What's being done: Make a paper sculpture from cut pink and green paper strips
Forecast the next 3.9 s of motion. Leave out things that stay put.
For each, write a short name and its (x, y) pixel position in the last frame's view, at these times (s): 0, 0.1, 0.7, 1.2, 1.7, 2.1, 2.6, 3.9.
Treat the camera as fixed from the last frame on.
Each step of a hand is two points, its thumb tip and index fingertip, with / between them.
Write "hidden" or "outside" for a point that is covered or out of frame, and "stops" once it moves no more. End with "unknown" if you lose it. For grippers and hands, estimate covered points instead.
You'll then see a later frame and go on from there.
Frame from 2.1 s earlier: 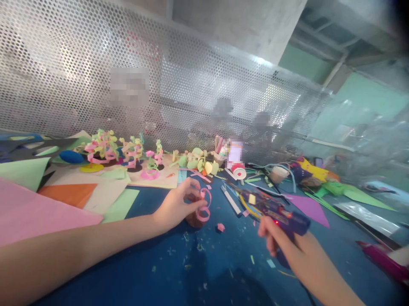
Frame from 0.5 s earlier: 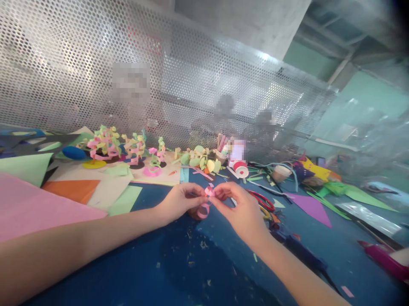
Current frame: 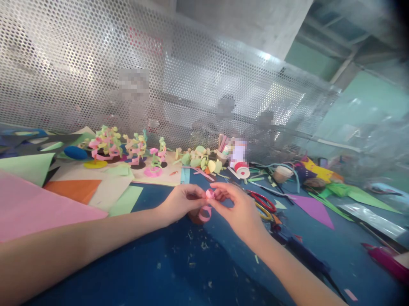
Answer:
pink paper spiral sculpture: (205, 208) (205, 208) (206, 209) (205, 202) (199, 192) (201, 194) (202, 193) (121, 154)
small pink paper flower: (210, 194) (211, 195) (212, 197) (208, 188) (196, 176) (197, 178) (199, 178) hidden
left hand: (210, 201)/(207, 201) (210, 202)/(207, 202) (210, 202)/(207, 203) (208, 196)/(205, 197) (200, 185)/(199, 187) (201, 186)/(198, 188) (202, 187)/(200, 189) (120, 152)/(118, 152)
right hand: (212, 199)/(210, 187) (210, 200)/(208, 190) (211, 201)/(212, 194) (212, 201)/(217, 183) (214, 203)/(214, 204) (215, 204)/(213, 205) (215, 204)/(214, 205) (212, 210)/(211, 209)

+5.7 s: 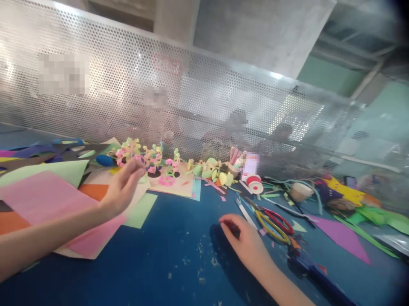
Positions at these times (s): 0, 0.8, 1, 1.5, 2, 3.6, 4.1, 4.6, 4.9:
large pink paper sheet: (61, 207) (61, 207) (48, 234) (98, 262) (161, 236) (171, 255) stops
light green paper sheet: (51, 172) (51, 172) (51, 172) (51, 172) (51, 172) hidden (29, 185) (128, 187) (198, 188)
right hand: (225, 223)/(221, 222) (225, 220)/(223, 214) (224, 222)/(222, 217) (222, 222)/(223, 222) (224, 194)/(224, 189) (215, 203)/(213, 204) (223, 198)/(220, 201) (221, 197)/(221, 196) (211, 200)/(220, 187)

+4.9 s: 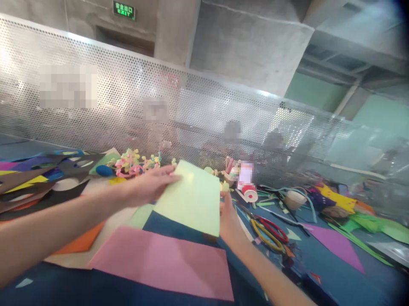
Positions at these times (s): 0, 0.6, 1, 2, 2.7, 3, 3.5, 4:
light green paper sheet: (192, 197) (180, 218) (182, 214) (191, 213) (191, 214) (191, 215) (190, 212) (185, 205)
red and white paper cup: (250, 194) (250, 194) (250, 194) (246, 190) (249, 194) (227, 190) (224, 191) (222, 189)
left hand: (179, 179)/(185, 171) (179, 201)/(178, 194) (179, 203)/(187, 204) (186, 218)/(193, 208) (185, 216)/(191, 207) (184, 214)/(188, 204) (184, 213)/(187, 203) (180, 207)/(183, 202)
right hand: (205, 208)/(214, 196) (206, 225)/(198, 214) (200, 235)/(196, 231) (242, 198)/(240, 194) (252, 199)/(259, 193) (232, 188)/(234, 182) (223, 186)/(226, 180) (204, 200)/(201, 201)

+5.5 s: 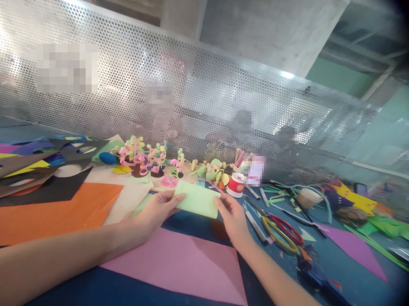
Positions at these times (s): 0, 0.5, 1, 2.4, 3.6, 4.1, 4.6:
left hand: (187, 197)/(191, 198) (194, 205)/(193, 206) (194, 204)/(195, 205) (197, 215)/(196, 218) (194, 204)/(194, 205) (192, 203)/(192, 205) (194, 207)/(195, 209)
right hand: (216, 198)/(214, 202) (220, 195)/(216, 194) (221, 192)/(218, 193) (221, 196)/(218, 195) (224, 190)/(219, 189) (205, 201)/(205, 205) (217, 194)/(214, 185)

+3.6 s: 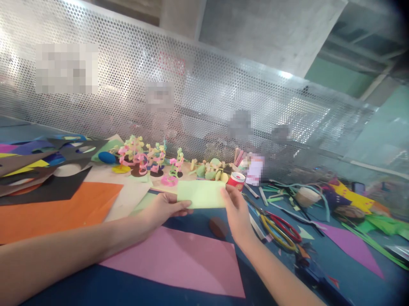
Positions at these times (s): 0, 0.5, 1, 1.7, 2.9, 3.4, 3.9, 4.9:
light green paper sheet: (201, 194) (200, 192) (202, 196) (200, 199) (200, 200) (196, 193) (195, 191) (192, 189)
left hand: (193, 203)/(193, 204) (191, 202)/(191, 204) (193, 205)/(194, 207) (195, 208)/(197, 205) (196, 214)/(197, 211) (194, 208)/(194, 205) (194, 207)/(195, 203) (192, 203)/(193, 196)
right hand: (223, 189)/(218, 188) (204, 200)/(203, 203) (215, 193)/(213, 184) (213, 194)/(211, 186) (212, 195)/(209, 190) (197, 207)/(193, 204) (196, 209)/(188, 213) (228, 185)/(218, 188)

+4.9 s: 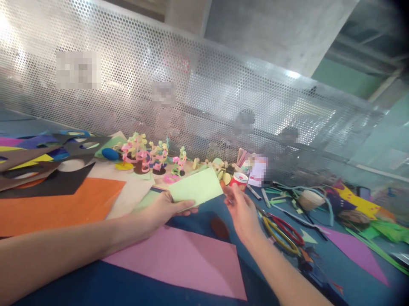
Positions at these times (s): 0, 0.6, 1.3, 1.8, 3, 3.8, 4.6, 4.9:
light green paper sheet: (196, 188) (199, 191) (207, 187) (209, 187) (193, 195) (190, 203) (212, 222) (205, 249)
left hand: (195, 202)/(196, 195) (198, 209)/(199, 208) (197, 202)/(198, 205) (195, 202)/(196, 206) (198, 210)/(200, 199) (190, 204)/(189, 200) (196, 191)/(190, 173) (201, 234)/(213, 215)
right hand: (232, 185)/(222, 188) (204, 201)/(207, 214) (212, 194)/(214, 204) (214, 194)/(215, 204) (209, 197)/(199, 199) (226, 186)/(208, 191) (225, 201)/(218, 194) (227, 209)/(222, 205)

